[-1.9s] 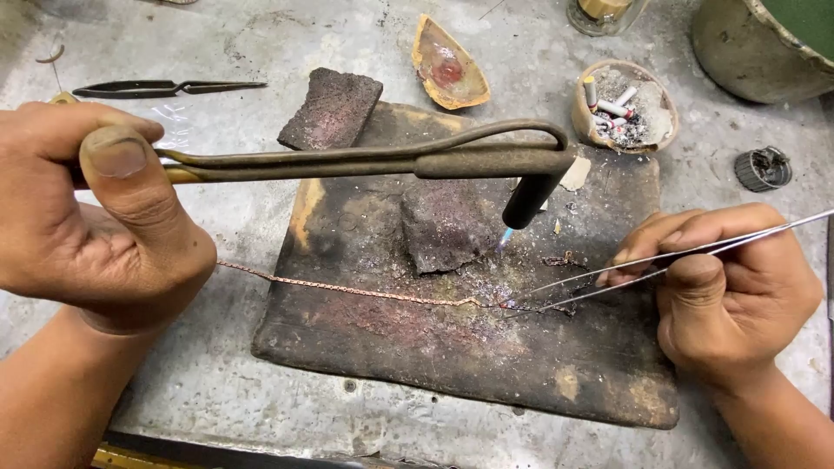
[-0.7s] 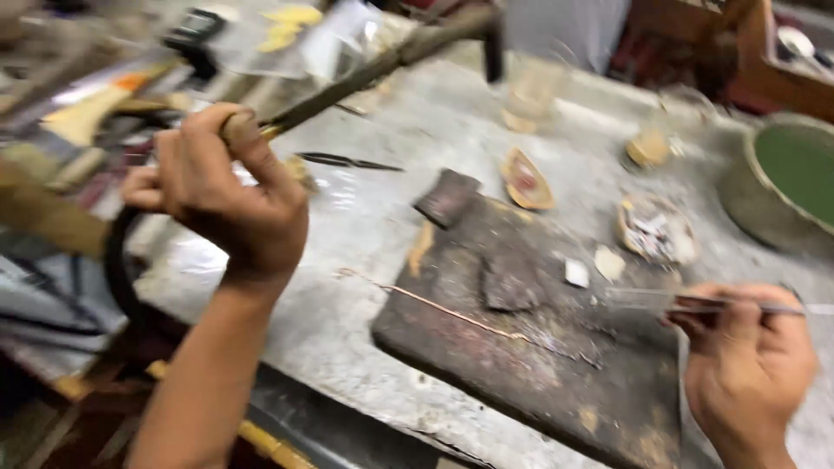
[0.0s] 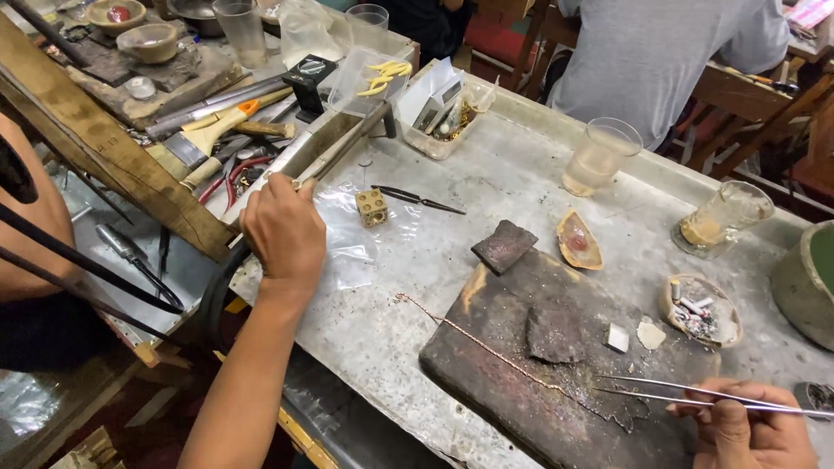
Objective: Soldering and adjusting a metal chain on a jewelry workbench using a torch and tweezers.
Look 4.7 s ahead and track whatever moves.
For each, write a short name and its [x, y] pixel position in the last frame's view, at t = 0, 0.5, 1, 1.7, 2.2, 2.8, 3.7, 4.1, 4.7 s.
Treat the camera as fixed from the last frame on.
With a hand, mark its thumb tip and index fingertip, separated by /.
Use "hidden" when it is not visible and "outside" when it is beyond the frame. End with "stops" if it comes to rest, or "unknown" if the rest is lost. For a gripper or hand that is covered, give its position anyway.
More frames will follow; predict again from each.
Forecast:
brass gas torch: [323, 162] [325, 170] [329, 175] [328, 182] stops
long silver tweezers: [717, 397] [719, 393] [715, 411] [709, 424] [706, 415] [699, 411] [715, 427] [719, 414] [715, 417]
copper-colored twisted chain: [476, 340] [476, 340] [476, 340] [489, 350] [488, 353] [476, 337] stops
left hand: [317, 186]/[300, 195] [315, 198]/[300, 202] [322, 192]/[302, 202] [490, 348]/[491, 334] [482, 331]/[481, 336] [469, 315]/[469, 317] [464, 318]/[462, 322] [463, 319]/[462, 321] [459, 311]/[460, 308]
right hand: [730, 394]/[733, 399] [730, 394]/[731, 395] [726, 409]/[734, 408] [704, 414]/[718, 419] [701, 407]/[713, 412] [696, 402]/[702, 408] [710, 425]/[729, 425] [725, 407]/[736, 411] [733, 414]/[741, 418]

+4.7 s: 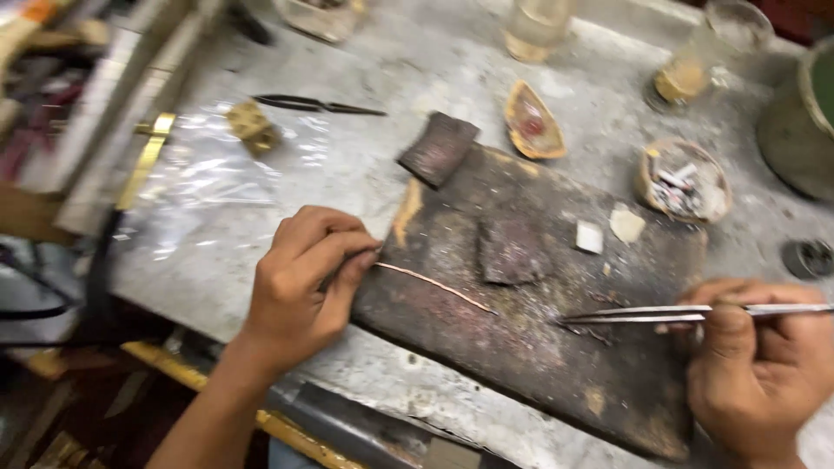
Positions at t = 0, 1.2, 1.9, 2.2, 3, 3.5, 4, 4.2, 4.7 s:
long silver tweezers: [704, 313] [810, 281] [677, 302] [680, 302] [700, 313] [688, 310] [699, 309] [696, 310] [683, 309]
black cross-lock tweezers: [318, 106] [301, 50] [428, 257] [438, 294] [435, 285] [386, 372] [366, 358] [396, 285] [452, 286]
dark twisted chain: [589, 332] [526, 330] [454, 324] [464, 323] [470, 321] [471, 328] [480, 322] [464, 286] [464, 273]
left hand: [372, 251]/[373, 245] [273, 75]/[274, 55] [415, 263]/[428, 254] [420, 298]/[391, 302] [416, 284]/[409, 282] [370, 376]/[371, 343] [374, 328]/[363, 308] [373, 255]/[369, 242] [445, 287]/[439, 281]
right hand: [727, 307]/[734, 307] outside [684, 292]/[693, 302] [687, 296]/[695, 304] [711, 305]/[715, 310] [713, 302]/[720, 305] [710, 300]/[724, 306] [704, 299]/[715, 306] [687, 300]/[704, 308]

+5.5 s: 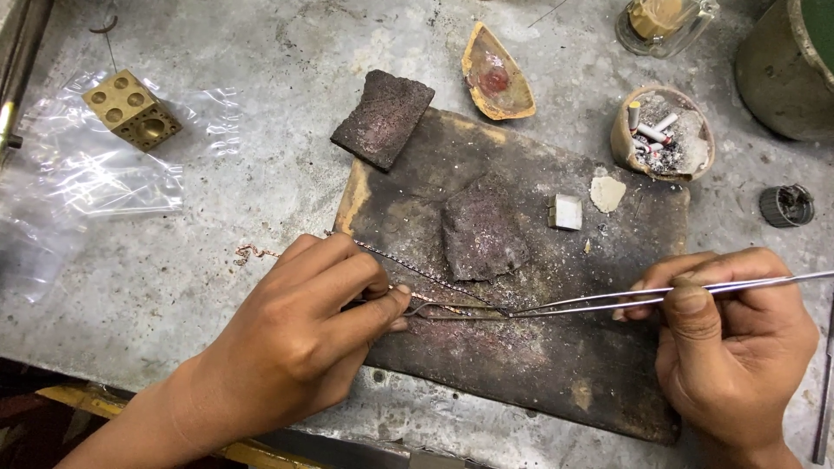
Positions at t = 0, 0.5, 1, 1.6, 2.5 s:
left hand: [396, 302]/[395, 305] [404, 314]/[407, 290] [406, 323]/[402, 286] [405, 317]/[398, 300] [406, 315]/[402, 306]
right hand: [680, 287]/[693, 286] [689, 286]/[698, 284] [691, 292]/[704, 286] [688, 294]/[704, 288] [691, 294]/[710, 293]

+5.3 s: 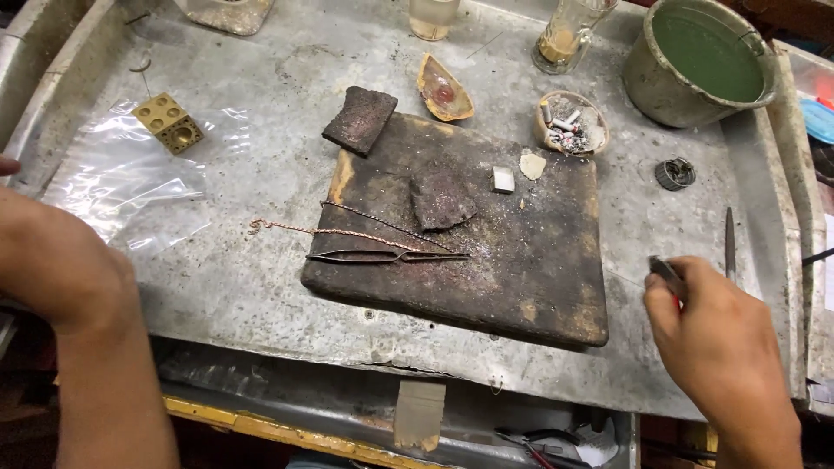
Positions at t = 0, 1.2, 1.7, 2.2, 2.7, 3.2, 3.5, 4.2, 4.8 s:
brass gas torch: hidden [324, 162] [349, 210] [347, 225] [342, 218] [342, 233] [342, 233] [342, 227] [289, 167]
long silver tweezers: hidden hidden [654, 289] [624, 320] [605, 315] [601, 312] [602, 315] [618, 307] [587, 172]
red lighter: [671, 280] [659, 243] [633, 252] [633, 252] [633, 252] [633, 252] [633, 252] [633, 252] hidden
right hand: [657, 288]/[661, 290] [638, 252]/[676, 245] [712, 294]/[658, 287] [597, 317]/[630, 316] [581, 319]/[612, 314] [583, 318]/[615, 314] [586, 318]/[616, 316] [603, 303]/[629, 306] [569, 173]/[590, 171]

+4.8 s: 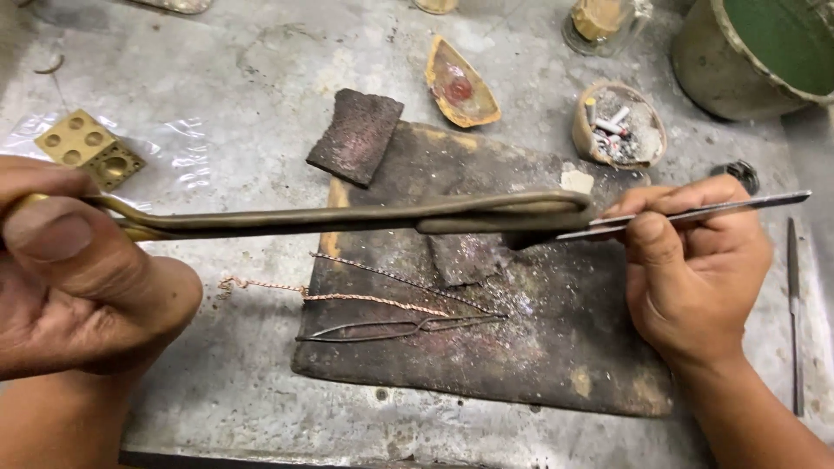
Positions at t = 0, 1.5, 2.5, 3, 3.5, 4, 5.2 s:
brass gas torch: [261, 223] [281, 212] stops
long silver tweezers: [671, 219] [628, 220] stops
left hand: [47, 213]/[84, 220] [107, 180]/[119, 182] [100, 183]/[114, 186] [89, 193]/[105, 183] [91, 191]/[105, 180] [84, 189]/[104, 180] [68, 189]/[99, 180]
right hand: [648, 222]/[672, 214] [617, 219]/[641, 212] [619, 220]/[638, 212] [629, 213]/[655, 206] [627, 215]/[649, 207] [619, 217]/[642, 208] [614, 219]/[637, 206]

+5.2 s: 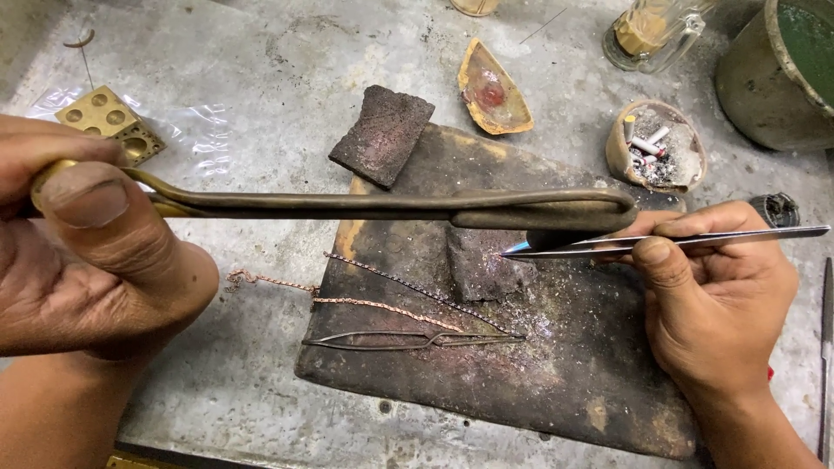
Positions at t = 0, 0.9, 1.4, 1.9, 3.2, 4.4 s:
brass gas torch: [297, 206] [300, 206] [300, 206] [299, 206] [334, 277] [338, 286]
long silver tweezers: [667, 244] [663, 243] [665, 243] [665, 243] [727, 326] [704, 371]
left hand: [79, 168]/[114, 161] [97, 166]/[122, 166] [98, 164]/[125, 172] [89, 164]/[123, 171] [169, 217]/[177, 210] [152, 242]/[177, 232]
right hand: [649, 244]/[674, 233] [651, 242]/[677, 233] [651, 242]/[676, 233] [651, 241]/[674, 233] [712, 336]/[733, 324] [699, 375]/[726, 371]

